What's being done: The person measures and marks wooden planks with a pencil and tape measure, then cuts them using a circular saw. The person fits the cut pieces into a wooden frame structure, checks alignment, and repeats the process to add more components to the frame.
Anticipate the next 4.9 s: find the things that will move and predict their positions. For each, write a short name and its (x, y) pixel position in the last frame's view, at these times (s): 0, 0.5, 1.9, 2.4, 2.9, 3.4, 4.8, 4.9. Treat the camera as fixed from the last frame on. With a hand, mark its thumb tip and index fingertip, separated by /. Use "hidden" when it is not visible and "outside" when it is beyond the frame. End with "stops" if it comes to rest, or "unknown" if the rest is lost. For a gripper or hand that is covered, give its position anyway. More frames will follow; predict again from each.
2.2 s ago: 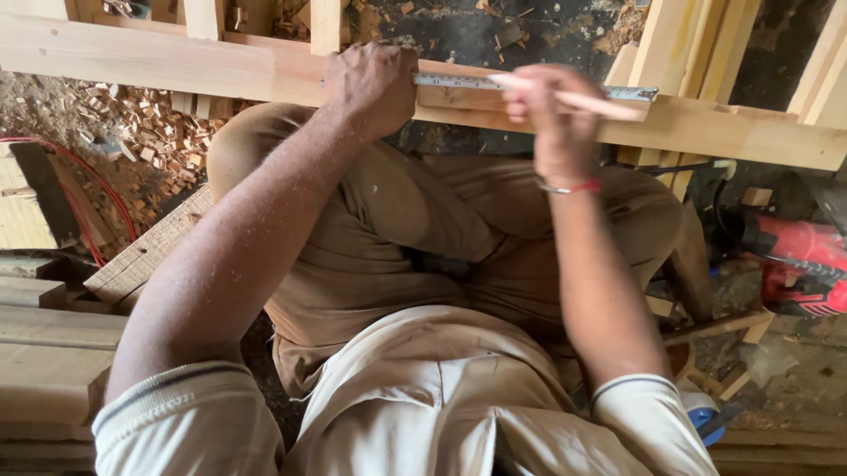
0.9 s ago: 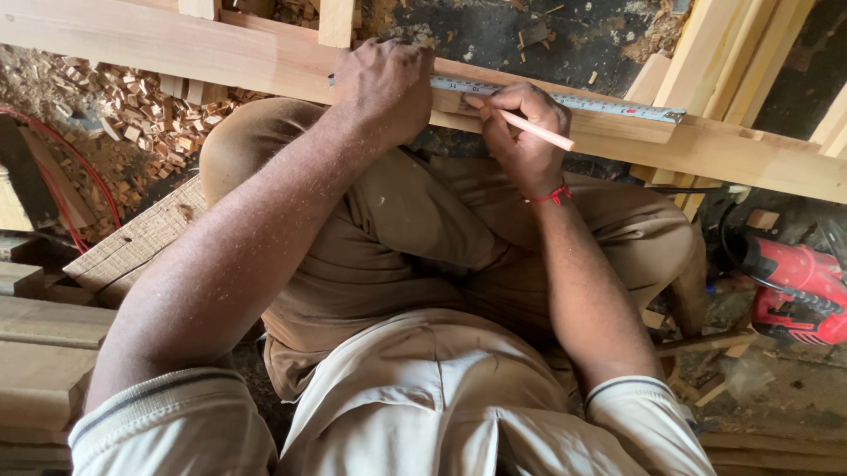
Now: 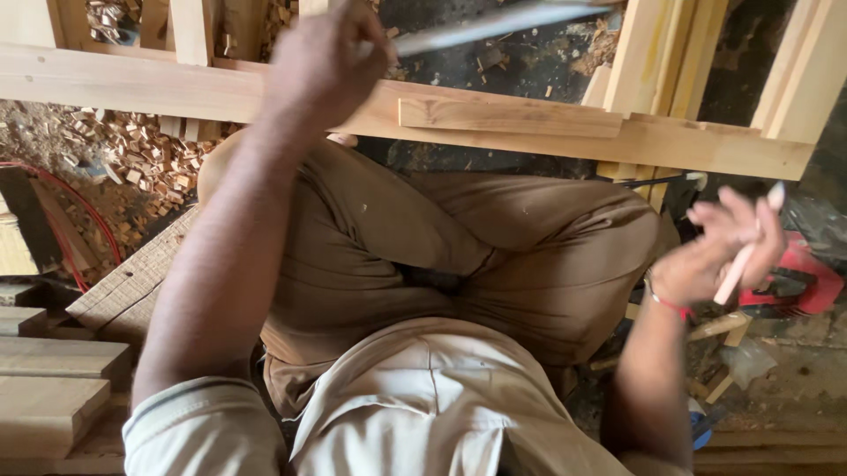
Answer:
white tape measure: (377, 49) (191, 88) (160, 115) stops
pale pink pencil: (745, 254) hidden (660, 353) (559, 201) (536, 158) (542, 155) (563, 95) (495, 85)
short wooden strip: (510, 118) (510, 118) (510, 118) (510, 118) (510, 118) (512, 128) (510, 128) (398, 122)
black metal try square: hidden hidden (581, 333) (472, 118) (443, 91) (443, 79) (440, 64) (440, 55)
left hand: (388, 49)/(366, 34) (225, 86)/(180, 48) (538, 327)/(566, 309) (489, 173)/(491, 180) (509, 204)/(496, 191) (510, 151)/(516, 122) (502, 143)/(513, 119) (499, 145)/(507, 128)
right hand: (746, 230)/(750, 207) (605, 255)/(612, 254) (605, 368)/(636, 341) (519, 217)/(545, 176) (509, 174)/(521, 141) (543, 145)/(540, 142) (518, 102)/(508, 94) (465, 97)/(463, 96)

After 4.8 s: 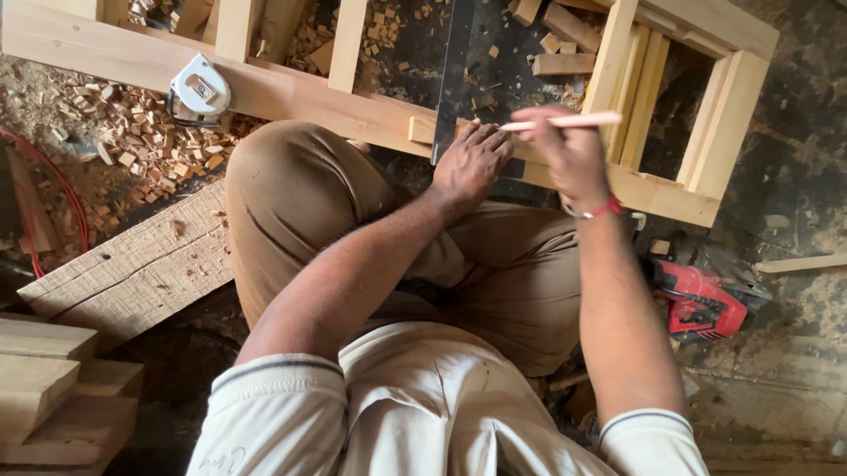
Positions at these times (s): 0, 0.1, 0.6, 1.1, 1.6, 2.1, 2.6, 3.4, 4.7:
pale pink pencil: (562, 122) (509, 108) (463, 90) (445, 78) (570, 135) (573, 153) (576, 158) (572, 154) (459, 90)
short wooden strip: (519, 143) (424, 128) (423, 129) (423, 131) (523, 145) (526, 142) (521, 146) (521, 145) (428, 135)
black metal try square: (453, 93) (452, 87) (454, 70) (459, 44) (455, 78) (467, 87) (457, 97) (454, 93) (461, 62)
left hand: (497, 164)/(507, 146) (493, 166)/(499, 154) (492, 162)/(500, 144) (494, 162)/(501, 147) (503, 162)/(512, 141) (514, 172)/(520, 153) (503, 166)/(514, 142) stops
right hand: (529, 122)/(518, 117) (485, 114)/(480, 115) (438, 101)/(444, 106) (429, 97)/(436, 102) (553, 138)/(549, 118) (546, 157)/(562, 147) (547, 164)/(563, 149) (544, 163)/(562, 148) (444, 105)/(446, 109)

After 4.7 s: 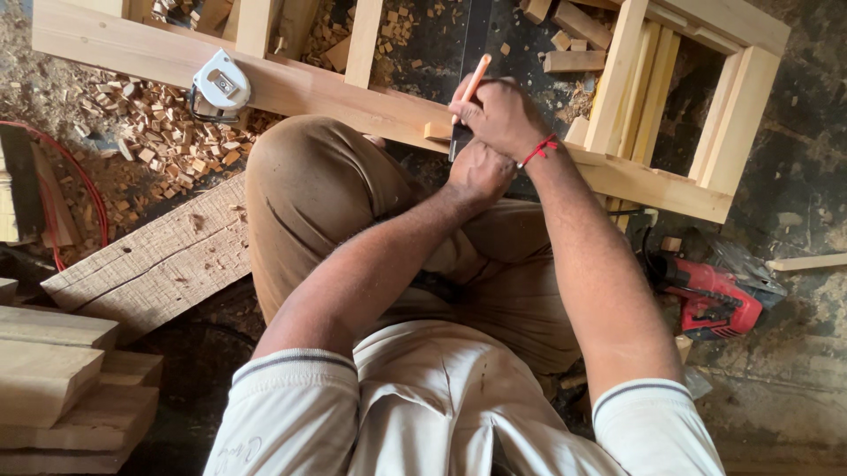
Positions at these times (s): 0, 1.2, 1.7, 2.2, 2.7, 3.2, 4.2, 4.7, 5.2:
pale pink pencil: (471, 87) (573, 167) (574, 167) (578, 166) (576, 165) (497, 109) (476, 80) (672, 199) (632, 342)
short wooden strip: (438, 132) (529, 148) (531, 145) (533, 144) (532, 142) (444, 121) (443, 126) (515, 158) (515, 158)
black metal try square: (472, 59) (478, 92) (473, 107) (470, 118) (469, 117) (473, 94) (462, 133) (575, 203) (626, 291)
left hand: (510, 162)/(514, 152) (519, 168)/(524, 155) (513, 174)/(524, 155) (511, 176)/(525, 157) (513, 169)/(524, 154) (507, 169)/(510, 164) (504, 174)/(513, 165) (564, 221)/(573, 191) (545, 256)/(533, 248)
right hand: (456, 102)/(458, 106) (552, 171)/(564, 155) (553, 176)/(560, 154) (556, 176)/(563, 153) (549, 172)/(564, 149) (475, 122)/(474, 122) (459, 98)/(460, 99) (636, 188)/(644, 163) (605, 323)/(630, 318)

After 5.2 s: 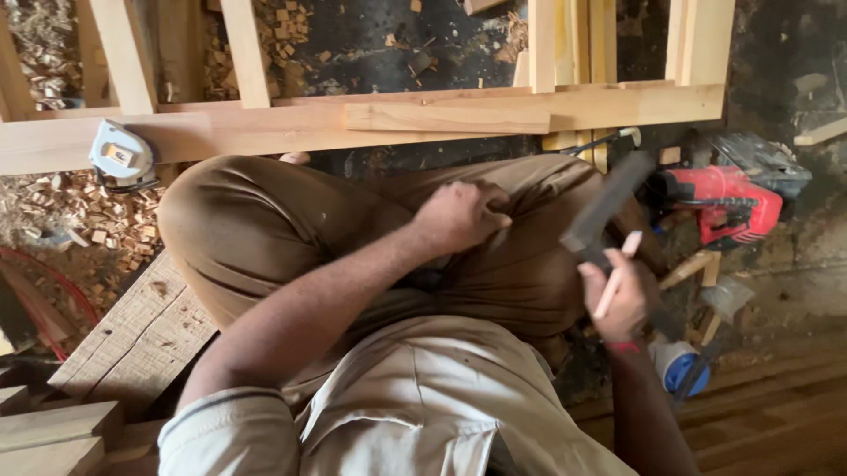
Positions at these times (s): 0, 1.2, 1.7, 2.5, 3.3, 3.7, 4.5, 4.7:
pale pink pencil: (617, 275) (604, 283) (520, 204) (503, 204) (533, 239) (545, 219) (540, 205) (511, 161)
short wooden strip: (447, 118) (394, 55) (403, 42) (418, 53) (375, 92) (380, 90) (381, 54) (373, 43)
left hand: (497, 213)/(485, 207) (355, 27)/(410, 13) (338, 11)/outside (394, 27)/outside outside outside outside outside
right hand: (584, 263)/(609, 250) (591, 267)/(597, 261) (501, 180)/(484, 141) (466, 182)/(463, 156) (482, 209)/(488, 215) (486, 219)/(513, 200) (538, 166)/(523, 134) (498, 160)/(481, 111)

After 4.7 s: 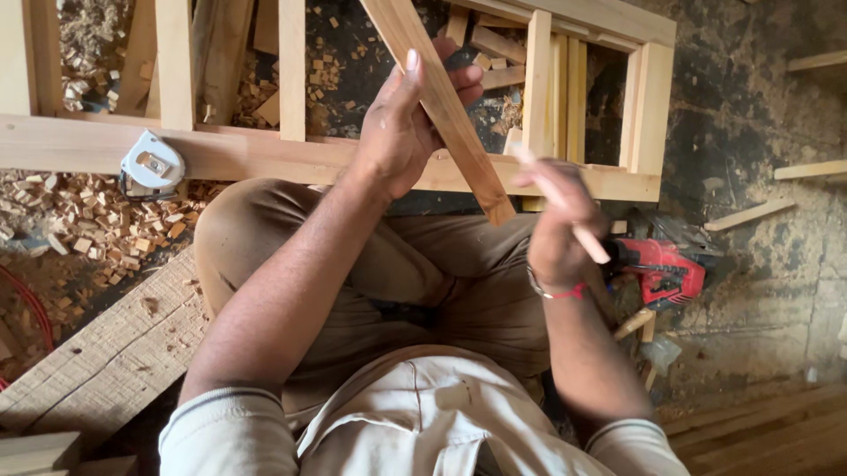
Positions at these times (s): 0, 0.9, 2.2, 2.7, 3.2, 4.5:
pale pink pencil: (561, 202) (491, 186) (626, 291) (570, 319) hidden hidden
short wooden strip: (437, 99) (427, 71) (478, 191) (480, 168) (458, 143) (370, 75)
red circular saw: (664, 263) (664, 263) (664, 263) (664, 263) (697, 247) (562, 136)
left hand: (409, 58)/(446, 45) (419, 65)/(454, 54) (447, 201)/(451, 174) (448, 188)/(455, 154) (427, 160)/(428, 121) (394, 107)/(361, 69)
right hand: (554, 200)/(539, 162) (467, 163)/(467, 143) (605, 294)/(616, 279) (587, 328)/(585, 310) (703, 244)/(678, 235) (593, 177)/(601, 151)

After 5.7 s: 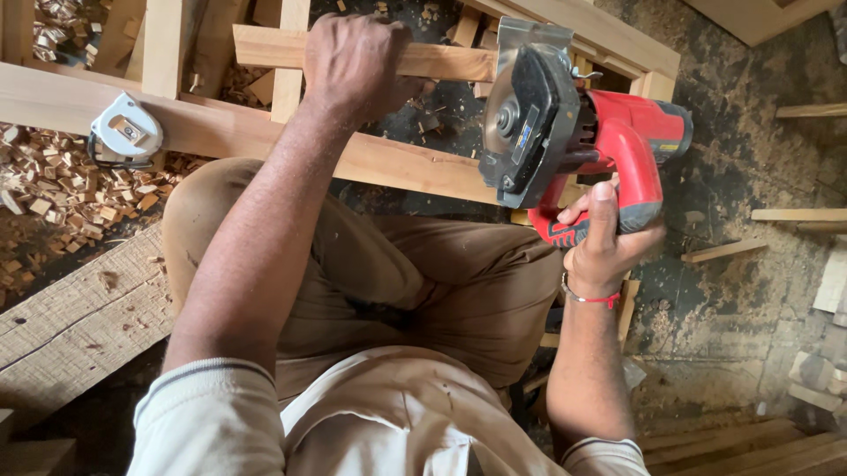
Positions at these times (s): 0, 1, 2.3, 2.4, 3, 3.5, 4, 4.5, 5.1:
short wooden strip: (400, 58) (404, 68) (401, 63) (400, 57) (396, 68) (398, 71) stops
red circular saw: (582, 132) (575, 124) (628, 135) (613, 143) (578, 143) (577, 141) (576, 139) stops
left hand: (427, 89)/(396, 46) (427, 100)/(396, 55) (420, 91)/(399, 53) (424, 99)/(394, 47) (400, 88)/(393, 57) (396, 92)/(395, 59) (399, 89)/(398, 59) (400, 98)/(401, 64) (402, 101)/(397, 65)
right hand: (605, 184)/(612, 165) (604, 172)/(611, 153) (657, 196)/(667, 170) (634, 199)/(643, 176) (606, 195)/(613, 177) (604, 189)/(609, 180) (607, 190)/(614, 169) (610, 183)/(619, 164) (611, 179)/(620, 158)

